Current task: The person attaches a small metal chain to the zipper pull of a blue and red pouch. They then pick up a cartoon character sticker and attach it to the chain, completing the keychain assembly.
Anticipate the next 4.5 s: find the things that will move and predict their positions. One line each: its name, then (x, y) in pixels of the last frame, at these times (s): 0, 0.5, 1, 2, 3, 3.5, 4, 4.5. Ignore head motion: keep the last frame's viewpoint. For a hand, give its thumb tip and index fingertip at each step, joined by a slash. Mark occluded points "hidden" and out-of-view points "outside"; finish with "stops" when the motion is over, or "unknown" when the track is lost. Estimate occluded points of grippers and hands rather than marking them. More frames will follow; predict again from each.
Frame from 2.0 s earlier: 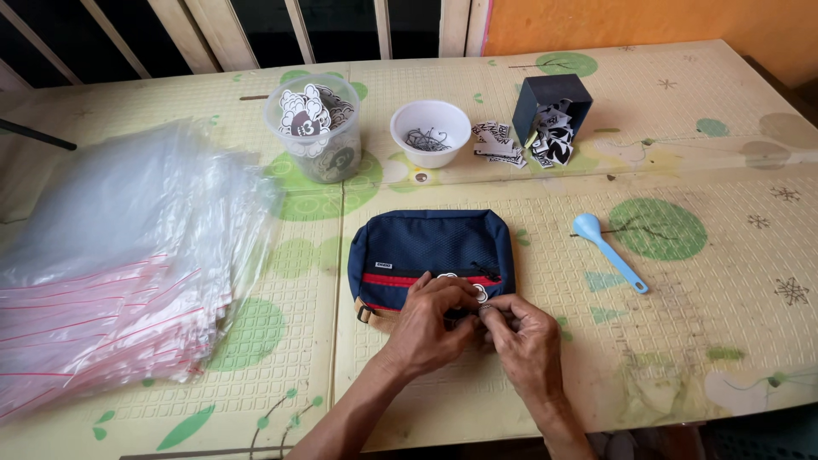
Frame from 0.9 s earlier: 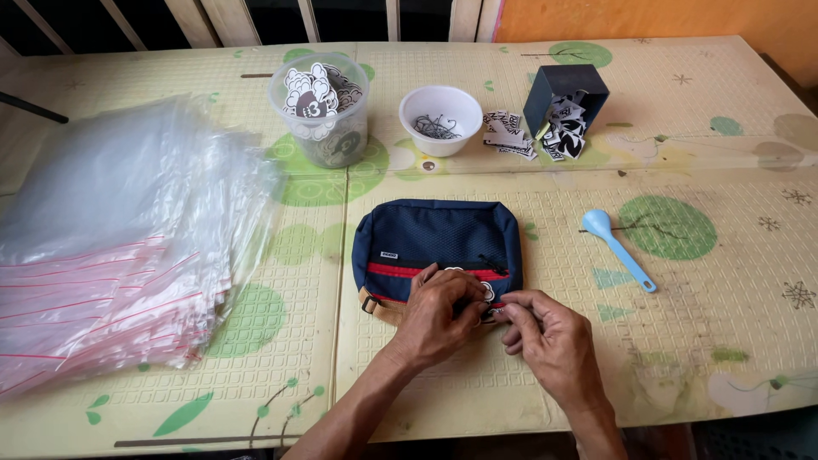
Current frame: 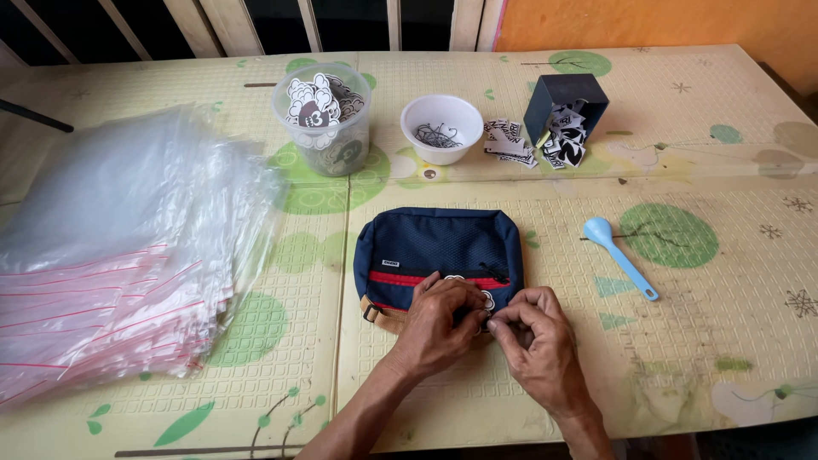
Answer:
left hand: (481, 313)/(483, 312) (479, 312)/(484, 311) (478, 310)/(482, 311) (477, 296)/(481, 302) (489, 307)/(475, 276) (488, 309)/(462, 267) (490, 313)/(464, 264) (491, 309)/(472, 266)
right hand: (494, 323)/(493, 323) (493, 323)/(494, 325) (494, 324)/(491, 329) (491, 317)/(490, 321) (500, 314)/(497, 314) (499, 306)/(492, 297) (499, 302)/(493, 305) (503, 336)/(499, 334)

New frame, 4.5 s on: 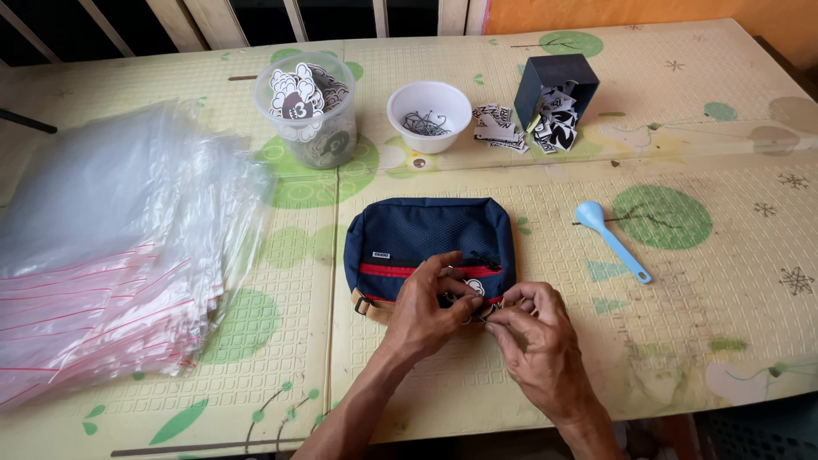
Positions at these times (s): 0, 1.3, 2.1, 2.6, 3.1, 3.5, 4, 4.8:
small metal chain: (487, 310) (483, 286) (492, 300) (492, 294) (503, 293) (496, 296) (482, 300) hidden
left hand: (480, 298)/(461, 256) (476, 304)/(479, 276) (488, 312)/(484, 303) (488, 303)/(482, 300) (476, 299)/(472, 302) (477, 298)/(471, 303) (474, 300)/(472, 301) (472, 300)/(466, 304)
right hand: (493, 324)/(488, 323) (490, 280)/(489, 274) (498, 289)/(501, 286) (498, 282)/(502, 278) (527, 287)/(519, 278) (500, 298)/(504, 295) (492, 301)/(487, 300) (481, 292)/(484, 290)

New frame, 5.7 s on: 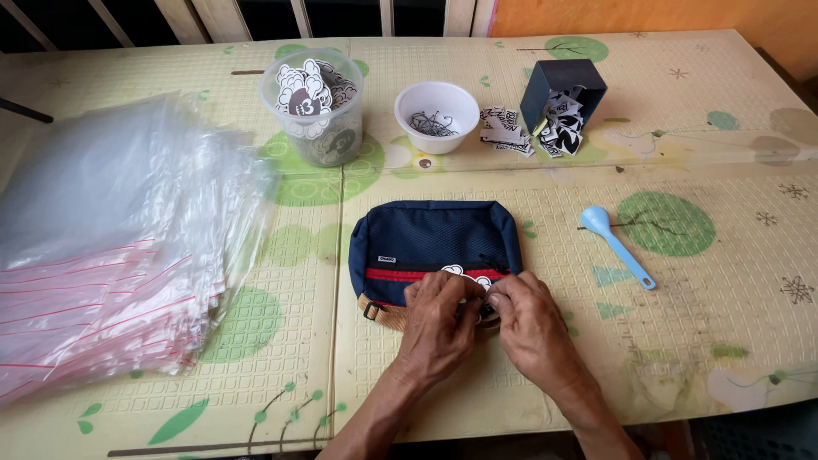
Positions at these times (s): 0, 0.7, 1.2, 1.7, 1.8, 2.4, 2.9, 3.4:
left hand: (476, 303)/(478, 296) (477, 309)/(475, 295) (473, 298)/(461, 285) (473, 301)/(472, 282) (463, 294)/(470, 280) (444, 296)/(449, 283) (448, 288)/(440, 277) (375, 282)/(354, 264)
right hand: (498, 296)/(491, 297) (494, 294)/(490, 300) (494, 293)/(490, 302) (496, 295)/(493, 303) (498, 297)/(496, 304) (500, 302)/(501, 310) (511, 299)/(511, 286) (494, 288)/(513, 257)

